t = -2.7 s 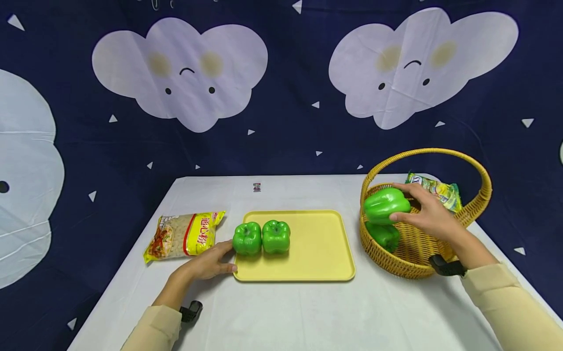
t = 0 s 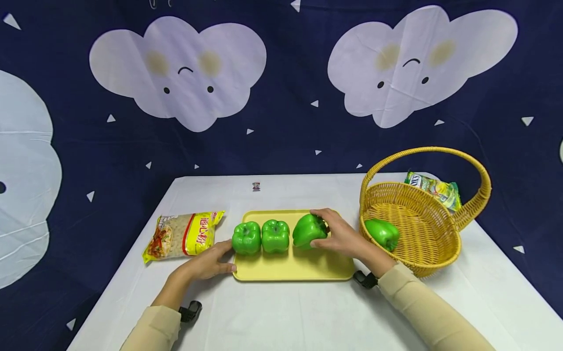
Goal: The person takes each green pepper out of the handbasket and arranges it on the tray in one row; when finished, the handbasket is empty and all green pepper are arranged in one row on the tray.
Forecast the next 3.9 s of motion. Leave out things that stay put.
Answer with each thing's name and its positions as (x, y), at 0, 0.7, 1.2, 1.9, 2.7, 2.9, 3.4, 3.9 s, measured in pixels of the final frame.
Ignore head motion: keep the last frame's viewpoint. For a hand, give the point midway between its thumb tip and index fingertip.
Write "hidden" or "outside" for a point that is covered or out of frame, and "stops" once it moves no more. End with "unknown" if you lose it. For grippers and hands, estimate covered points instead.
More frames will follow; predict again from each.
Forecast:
right hand: (312, 227) (302, 231) (300, 232) (305, 230) (332, 213) (344, 210) (368, 210) (379, 214)

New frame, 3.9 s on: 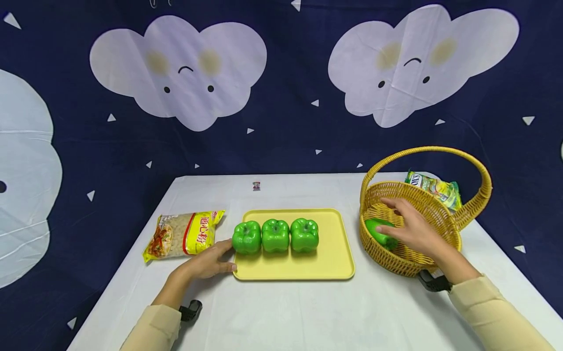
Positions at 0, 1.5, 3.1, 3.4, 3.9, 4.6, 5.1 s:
green bell pepper: (381, 233) (381, 232) (381, 225) (382, 224) (384, 218) (381, 215) (375, 215)
right hand: (379, 214) (384, 226) (384, 224) (387, 222) (388, 216) (386, 211) (380, 211)

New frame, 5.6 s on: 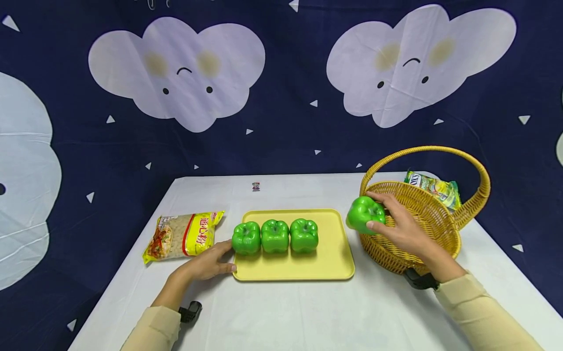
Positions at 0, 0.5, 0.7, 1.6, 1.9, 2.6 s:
green bell pepper: (366, 215) (353, 218) (348, 220) (335, 230) (335, 232) (334, 234)
right hand: (369, 209) (357, 214) (352, 216) (339, 224) stops

